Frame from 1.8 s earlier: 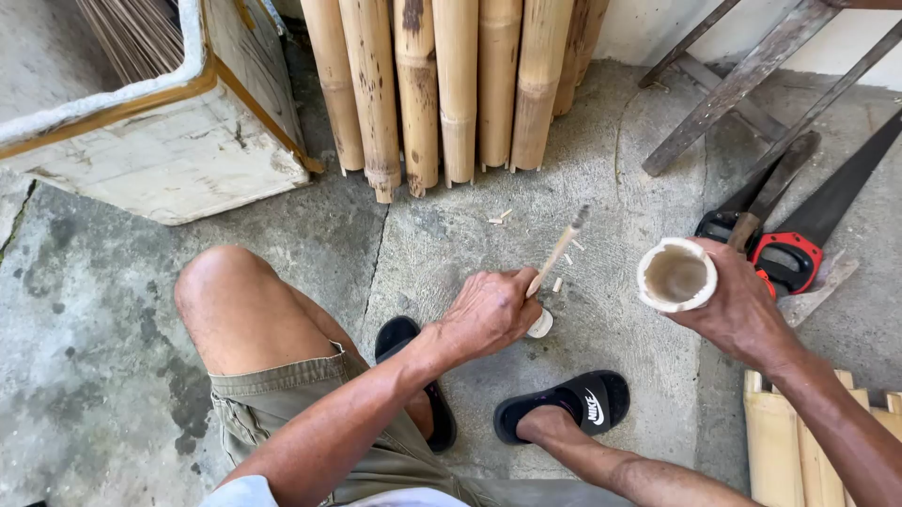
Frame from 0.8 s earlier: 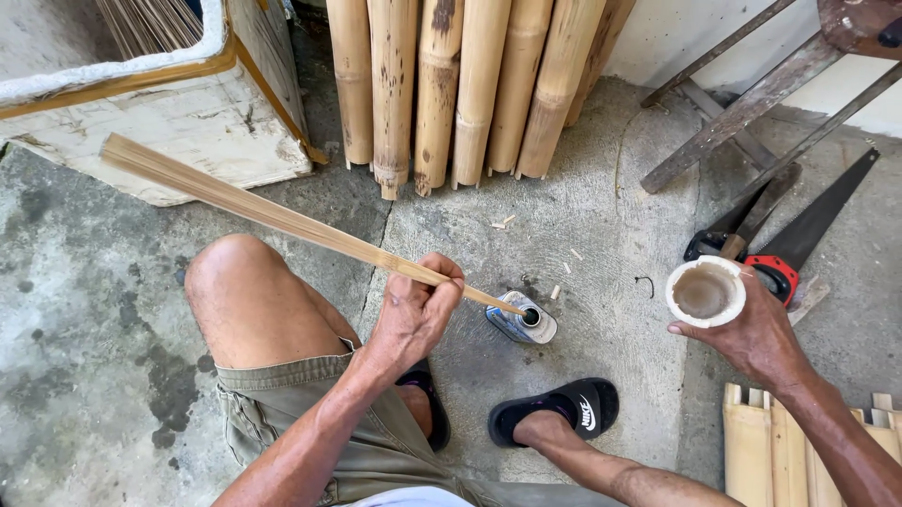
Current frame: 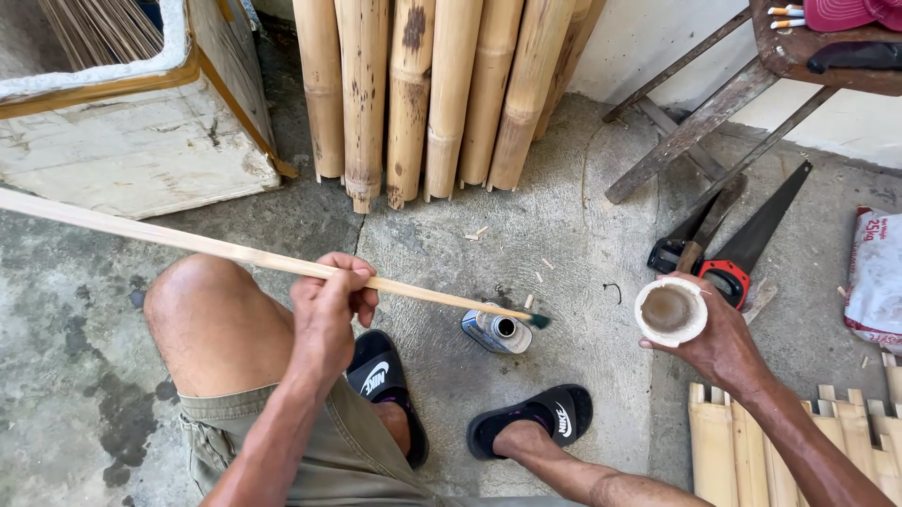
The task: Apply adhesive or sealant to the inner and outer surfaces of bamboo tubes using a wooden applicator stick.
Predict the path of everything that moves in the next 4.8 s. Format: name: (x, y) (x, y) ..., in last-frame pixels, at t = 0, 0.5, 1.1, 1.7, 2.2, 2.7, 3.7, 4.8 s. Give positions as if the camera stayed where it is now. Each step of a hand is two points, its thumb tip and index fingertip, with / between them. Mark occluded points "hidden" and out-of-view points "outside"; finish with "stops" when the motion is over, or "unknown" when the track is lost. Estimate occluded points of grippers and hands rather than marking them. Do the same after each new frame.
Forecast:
long bamboo applicator stick with green tip: (275, 262) (555, 351) (528, 386) (618, 350) (527, 348) (553, 339) (590, 408) (607, 206)
notched bamboo tube: (672, 313) (662, 335) (676, 339) (684, 349) (688, 345) (687, 345) (662, 332) (686, 289)
left hand: (360, 271)/(366, 272) (615, 339)/(612, 319) (637, 364)/(642, 349) (647, 377)/(657, 357) (643, 350)/(640, 352) (649, 351)/(651, 346) (629, 359)/(627, 355) (666, 278)/(666, 283)
right hand: (641, 348)/(668, 280) (635, 356)/(658, 296) (647, 364)/(674, 306) (647, 370)/(672, 308) (655, 369)/(685, 314) (647, 367)/(674, 311) (636, 358)/(656, 300) (643, 321)/(688, 277)

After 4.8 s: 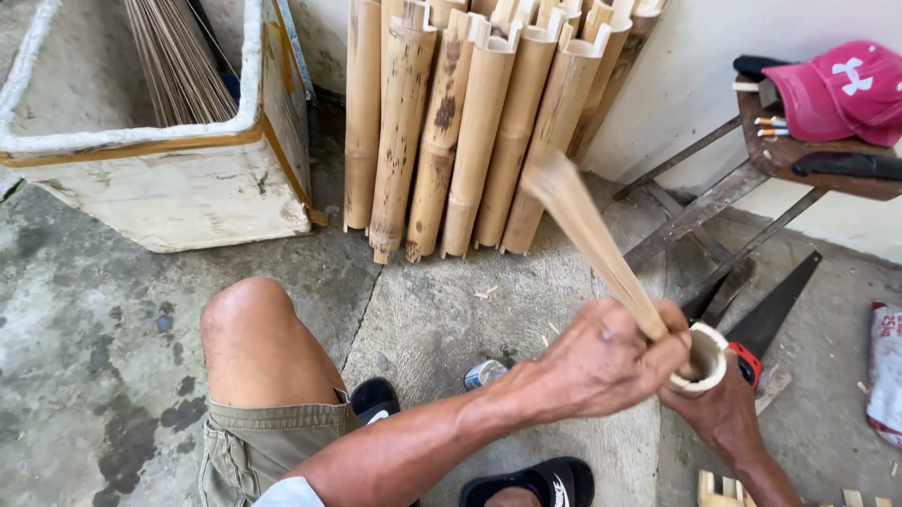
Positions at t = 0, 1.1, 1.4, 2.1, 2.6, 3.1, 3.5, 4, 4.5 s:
long bamboo applicator stick with green tip: (620, 275) (395, 274) (370, 351) (514, 374) (430, 353) (389, 348) (369, 343) (346, 336) (359, 320)
notched bamboo tube: (698, 359) (727, 395) (715, 404) (706, 411) (694, 419) (699, 393) (622, 392) (620, 406) (624, 406)
left hand: (673, 344)/(673, 349) (441, 267)/(452, 267) (494, 360)/(501, 365) (549, 390)/(546, 380) (519, 379)/(517, 377) (488, 367)/(488, 370) (468, 362)/(472, 365) (454, 355)/(461, 360) (482, 322)/(488, 321)
right hand: (655, 388)/(700, 348) (695, 419)/(744, 381) (689, 435)/(732, 387) (687, 446)/(720, 391) (678, 454)/(706, 393) (672, 426)/(707, 366) (601, 412)/(615, 364) (599, 426)/(614, 380) (602, 429)/(616, 381)

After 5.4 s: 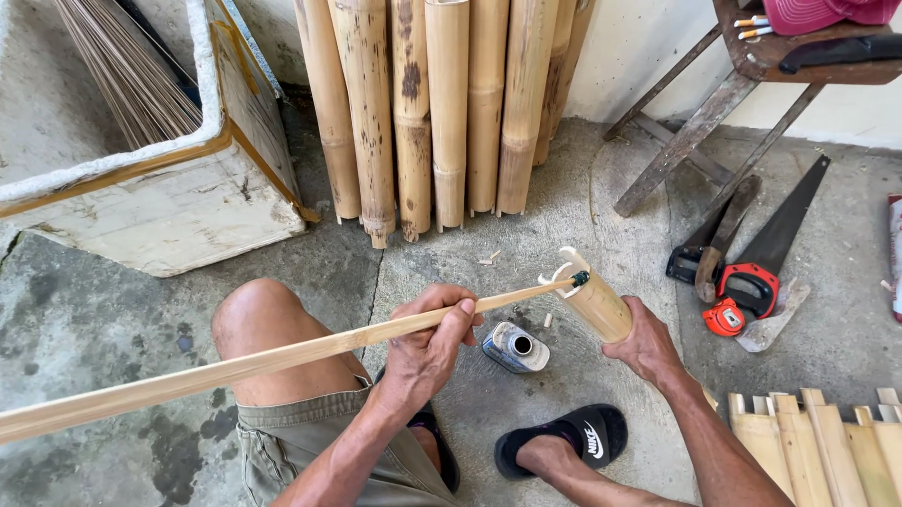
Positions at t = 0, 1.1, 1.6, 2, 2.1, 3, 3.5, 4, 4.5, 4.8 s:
long bamboo applicator stick with green tip: (345, 341) (351, 374) (338, 325) (310, 303) (310, 301) (319, 285) (339, 255) (326, 251) (328, 261) (363, 289)
notched bamboo tube: (613, 318) (637, 294) (644, 293) (649, 294) (651, 293) (651, 285) (646, 287) (647, 291) (659, 286) (676, 283)
left hand: (465, 302)/(475, 303) (440, 329)/(452, 321) (416, 291)/(432, 283) (406, 271)/(420, 268) (413, 270)/(428, 264) (398, 266)/(417, 261) (460, 234)/(476, 232) (427, 224)/(443, 221) (455, 230)/(471, 232) (511, 244)/(525, 243)
right hand: (603, 351)/(619, 303) (611, 322)/(647, 271) (616, 319)/(654, 272) (622, 320)/(656, 271) (622, 324)/(658, 273) (620, 316)/(650, 273) (616, 320)/(648, 268) (618, 322)/(649, 270) (636, 325)/(665, 275) (633, 301)/(693, 256)

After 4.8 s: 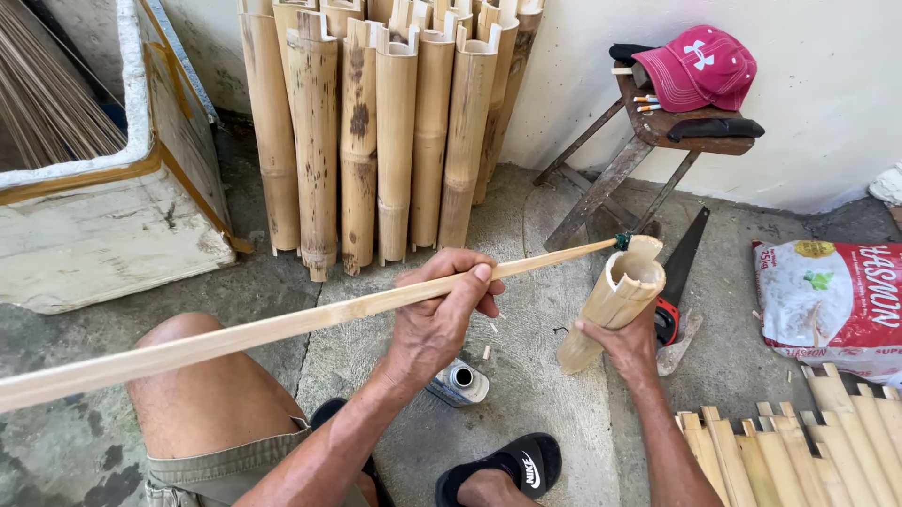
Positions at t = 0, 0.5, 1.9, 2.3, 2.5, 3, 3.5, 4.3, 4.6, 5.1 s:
long bamboo applicator stick with green tip: (338, 311) (316, 309) (444, 343) (364, 353) (356, 358) (321, 367) (275, 363) (321, 356) (328, 360) (345, 403)
notched bamboo tube: (612, 306) (642, 299) (574, 326) (575, 347) (576, 348) (574, 348) (576, 349) (579, 351) (580, 347) (579, 341)
left hand: (481, 268)/(492, 267) (422, 276)/(433, 273) (481, 358)/(478, 355) (455, 354)/(453, 353) (450, 354)/(447, 356) (424, 363)/(428, 362) (377, 346)/(385, 345) (446, 319)/(452, 317) (457, 321)/(462, 319) (461, 352)/(466, 351)
right hand: (577, 323)/(624, 282) (621, 310)/(667, 276) (568, 362)/(573, 310) (566, 378)/(566, 329) (566, 378)/(565, 330) (560, 378)/(562, 326) (563, 374)/(565, 326) (560, 372)/(563, 325) (561, 373)/(563, 325) (567, 367)/(574, 319)

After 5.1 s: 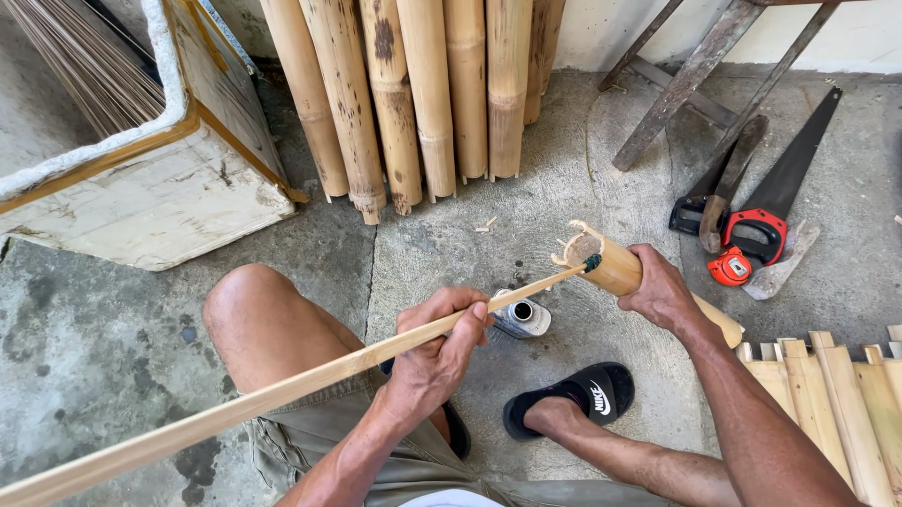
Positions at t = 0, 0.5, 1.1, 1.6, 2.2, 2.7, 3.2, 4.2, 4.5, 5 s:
long bamboo applicator stick with green tip: (359, 362) (351, 365) (287, 317) (320, 347) (426, 394) (482, 390) (503, 324) (317, 289) (540, 422) (519, 336)
notched bamboo tube: (634, 279) (635, 277) (618, 271) (646, 282) (650, 343) (653, 325) (660, 313) (651, 337) (651, 331) (643, 338)
left hand: (479, 305)/(486, 303) (474, 312)/(480, 308) (384, 277)/(401, 280) (481, 302)/(488, 300) (537, 369)/(541, 354) (570, 348)/(569, 336) (584, 321)/(585, 317) (407, 300)/(427, 303) (570, 403)/(574, 377) (576, 358)/(572, 357)
right hand: (620, 308)/(629, 255) (619, 307)/(630, 254) (616, 311)/(617, 250) (634, 330)/(627, 270) (632, 355)/(630, 299) (637, 350)/(641, 290) (635, 345)/(647, 287) (636, 359)/(637, 291) (640, 360)/(641, 296) (628, 364)/(629, 302)

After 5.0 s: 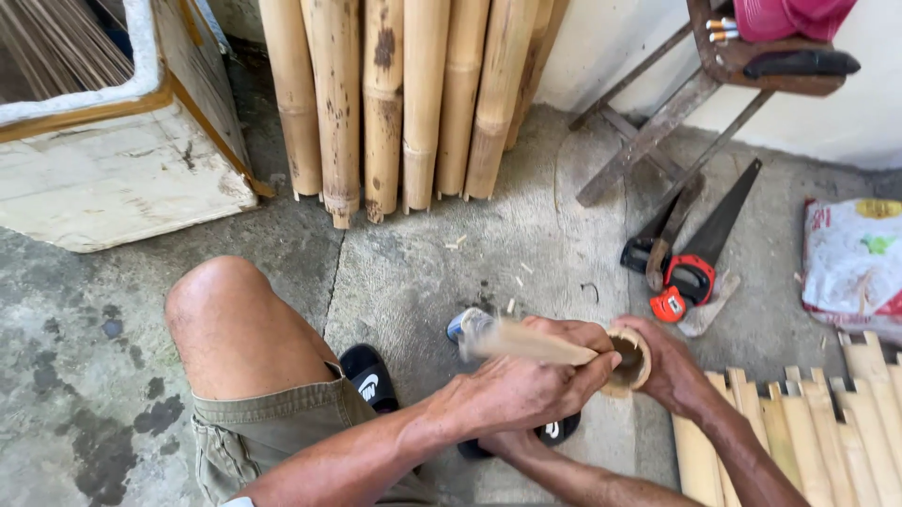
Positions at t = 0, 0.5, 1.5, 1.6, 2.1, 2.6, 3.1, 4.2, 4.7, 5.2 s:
long bamboo applicator stick with green tip: (550, 348) (354, 230) (376, 281) (409, 273) (426, 272) (354, 281) (299, 289) (593, 378) (582, 343) (586, 342)
notched bamboo tube: (627, 359) (701, 303) (743, 316) (742, 322) (669, 316) (623, 332) (617, 327) (650, 332) (662, 331) (661, 324)
left hand: (608, 373)/(601, 372) (331, 200)/(360, 205) (476, 302)/(471, 311) (496, 303)/(489, 306) (499, 301)/(500, 309) (444, 296)/(442, 304) (406, 282)/(415, 290) (615, 367)/(609, 352) (621, 336)/(612, 337) (622, 338)/(612, 334)
right hand: (611, 383)/(617, 324) (677, 329)/(708, 279) (797, 298)/(778, 296) (787, 307)/(766, 302) (704, 302)/(683, 298) (652, 314)/(630, 315) (650, 314)/(630, 315) (664, 294)/(631, 295) (670, 302)/(637, 305) (683, 291)/(655, 292)

